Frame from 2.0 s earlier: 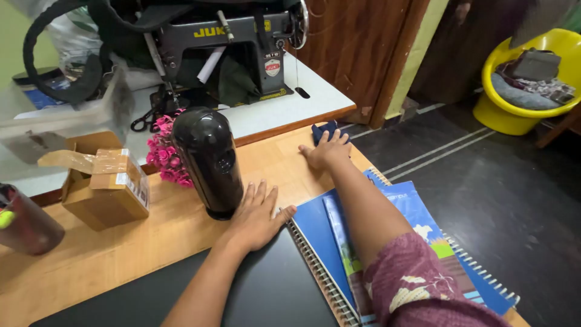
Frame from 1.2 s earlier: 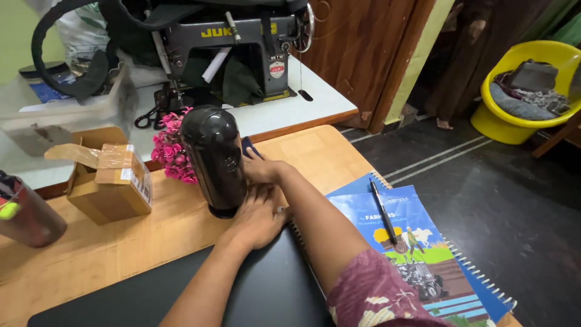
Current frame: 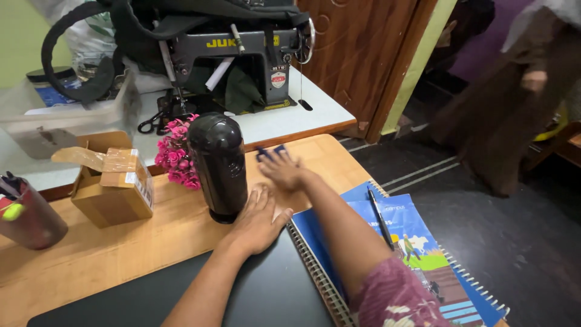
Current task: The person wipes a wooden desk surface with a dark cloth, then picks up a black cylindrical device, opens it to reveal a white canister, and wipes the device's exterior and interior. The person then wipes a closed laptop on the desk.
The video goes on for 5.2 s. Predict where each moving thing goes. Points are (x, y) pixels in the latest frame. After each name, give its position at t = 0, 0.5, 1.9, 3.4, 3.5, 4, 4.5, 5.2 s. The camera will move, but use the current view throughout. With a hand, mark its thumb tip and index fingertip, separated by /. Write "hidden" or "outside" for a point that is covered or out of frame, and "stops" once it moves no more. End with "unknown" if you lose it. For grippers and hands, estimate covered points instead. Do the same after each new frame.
dark blue cloth: (271, 153) (305, 152) (347, 164) (352, 167) (351, 165) (329, 143) (296, 151) (255, 173)
left hand: (289, 211)/(269, 190) (279, 206)/(282, 198) (282, 205)/(283, 192) (284, 205)/(285, 196) (284, 205)/(285, 196) (283, 204)/(285, 196) (282, 203)/(284, 195) (281, 207)/(284, 201)
right hand: (263, 181)/(256, 164) (289, 170)/(288, 156) (356, 164)/(348, 160) (358, 180)/(347, 160) (358, 174)/(350, 157) (335, 149)/(329, 134) (300, 154)/(297, 147) (255, 168)/(249, 161)

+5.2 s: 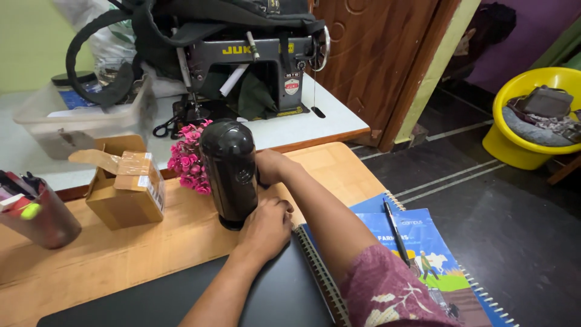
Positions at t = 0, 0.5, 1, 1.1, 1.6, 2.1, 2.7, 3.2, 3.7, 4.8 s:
dark blue cloth: (262, 182) (265, 183) (301, 209) (300, 207) (345, 191) (356, 184) (301, 155) (272, 157) (337, 151) (302, 224)
left hand: (287, 217)/(290, 212) (287, 213)/(287, 214) (294, 212)/(292, 208) (305, 221)/(294, 209) (293, 224)/(310, 220) (316, 238)/(300, 234) (310, 225)/(302, 203) (304, 221)/(299, 215) (306, 222)/(300, 215) (287, 204)/(298, 191)
right hand: (262, 177)/(257, 170) (279, 203)/(258, 191) (309, 213)/(297, 212) (316, 211)/(296, 210) (370, 196)/(335, 192) (375, 197)/(348, 182) (304, 170)/(299, 158) (276, 174)/(256, 167) (347, 167)/(329, 148) (294, 216)/(288, 214)

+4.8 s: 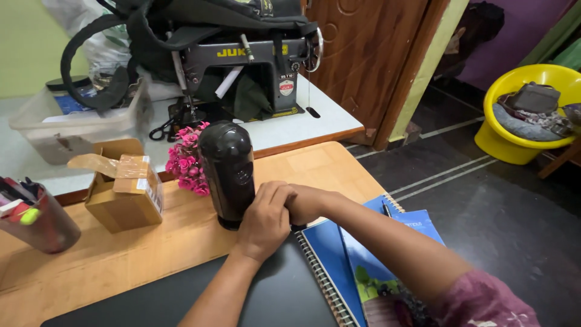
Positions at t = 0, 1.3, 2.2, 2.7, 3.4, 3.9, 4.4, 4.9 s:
dark blue cloth: (298, 226) (279, 191) (129, 265) (276, 221) (225, 181) (152, 198) (224, 240) (232, 255)
black cylindrical air freshener dispenser: (228, 174) (224, 164) (109, 147) (143, 154) (163, 185) (187, 222) (174, 232) (193, 239)
left hand: (281, 207)/(292, 193) (255, 180)/(193, 158) (168, 164)/(82, 155) (193, 173)/(118, 151) (187, 200)/(162, 173) (157, 232)/(192, 212) (125, 232)/(177, 214) (154, 230)/(206, 217)
right hand: (289, 218)/(283, 216) (298, 203)/(269, 200) (161, 277)/(143, 264) (292, 227)/(274, 235) (229, 166)/(225, 159) (131, 232)/(145, 174) (217, 239)/(220, 217) (210, 231)/(202, 197)

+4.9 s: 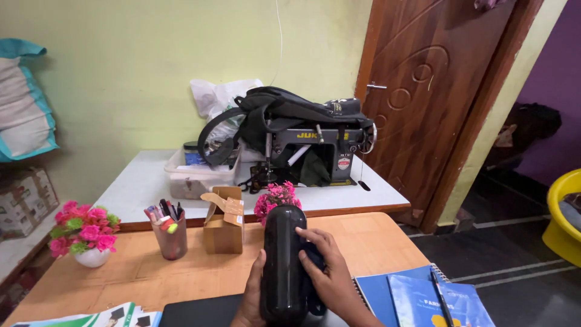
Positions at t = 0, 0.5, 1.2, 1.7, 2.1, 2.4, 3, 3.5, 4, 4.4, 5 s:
dark blue cloth: (314, 277) (322, 273) (328, 281) (326, 279) (327, 284) (331, 280) (345, 264) (328, 234) (306, 261) (283, 296) (287, 300)
black cylindrical air freshener dispenser: (284, 263) (292, 271) (298, 269) (299, 273) (298, 277) (296, 273) (300, 263) (303, 259) (275, 254) stops
left hand: (260, 251)/(291, 251) (277, 256)/(296, 252) (285, 251)/(291, 236) (300, 261)/(298, 247) (298, 267)/(294, 246) (287, 262)/(289, 248) (277, 250)/(280, 236) (285, 253)/(276, 228) (260, 243)/(259, 232) (258, 244)/(257, 236) (263, 248)/(259, 240)
right hand: (301, 256)/(299, 232) (314, 261)/(314, 225) (317, 265)/(312, 233) (308, 266)/(314, 227) (307, 271)/(311, 228) (320, 266)/(302, 237) (348, 239)/(341, 230) (318, 237)/(329, 213) (301, 252)/(303, 263) (265, 310)/(287, 299) outside/(294, 315)

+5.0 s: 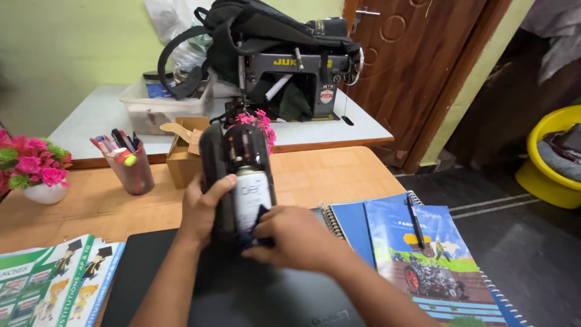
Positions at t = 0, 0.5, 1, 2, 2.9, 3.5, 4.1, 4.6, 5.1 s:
dark blue cloth: (256, 230) (307, 159) (303, 215) (303, 208) (304, 203) (306, 207) (304, 206) (303, 206) (297, 208)
black cylindrical air freshener dispenser: (244, 186) (263, 189) (266, 194) (264, 190) (272, 190) (274, 194) (273, 191) (271, 190) (254, 187)
left hand: (230, 178)/(227, 171) (236, 191)/(241, 170) (238, 197)/(244, 163) (242, 188)/(241, 158) (252, 214)/(258, 167) (255, 225)/(258, 166) (255, 221)/(260, 170) (255, 218)/(257, 167) (231, 191)/(241, 173)
right hand: (249, 256)/(264, 244) (310, 166)/(312, 153) (300, 211)/(286, 192) (298, 202)/(293, 176) (280, 227)/(278, 174) (285, 233)/(277, 187) (283, 229)/(276, 184) (281, 228)/(277, 181) (282, 234)/(277, 192)

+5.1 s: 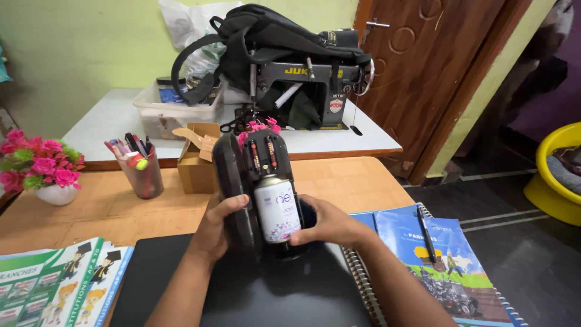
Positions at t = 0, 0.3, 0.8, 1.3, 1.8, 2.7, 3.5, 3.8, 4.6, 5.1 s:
dark blue cloth: (307, 216) (323, 182) (329, 220) (271, 245) (299, 244) (315, 209) (324, 232) (331, 230) (268, 189) (273, 161)
black cylindrical air freshener dispenser: (265, 194) (266, 195) (270, 194) (268, 193) (268, 193) (273, 196) stops
left hand: (243, 198)/(253, 180) (242, 196)/(253, 186) (246, 197)/(258, 185) (252, 201)/(262, 179) (248, 197)/(259, 182) (246, 203)/(256, 184) (245, 212)/(263, 187) (245, 214)/(258, 185) (257, 209)/(268, 178) (259, 208)/(266, 181)
right hand: (292, 242)/(287, 200) (315, 188)/(324, 159) (327, 228)/(319, 217) (268, 256)/(265, 229) (319, 254)/(293, 243) (297, 228)/(305, 193) (313, 237)/(311, 205) (326, 235)/(322, 210) (274, 187)/(265, 188) (279, 155)/(278, 144)

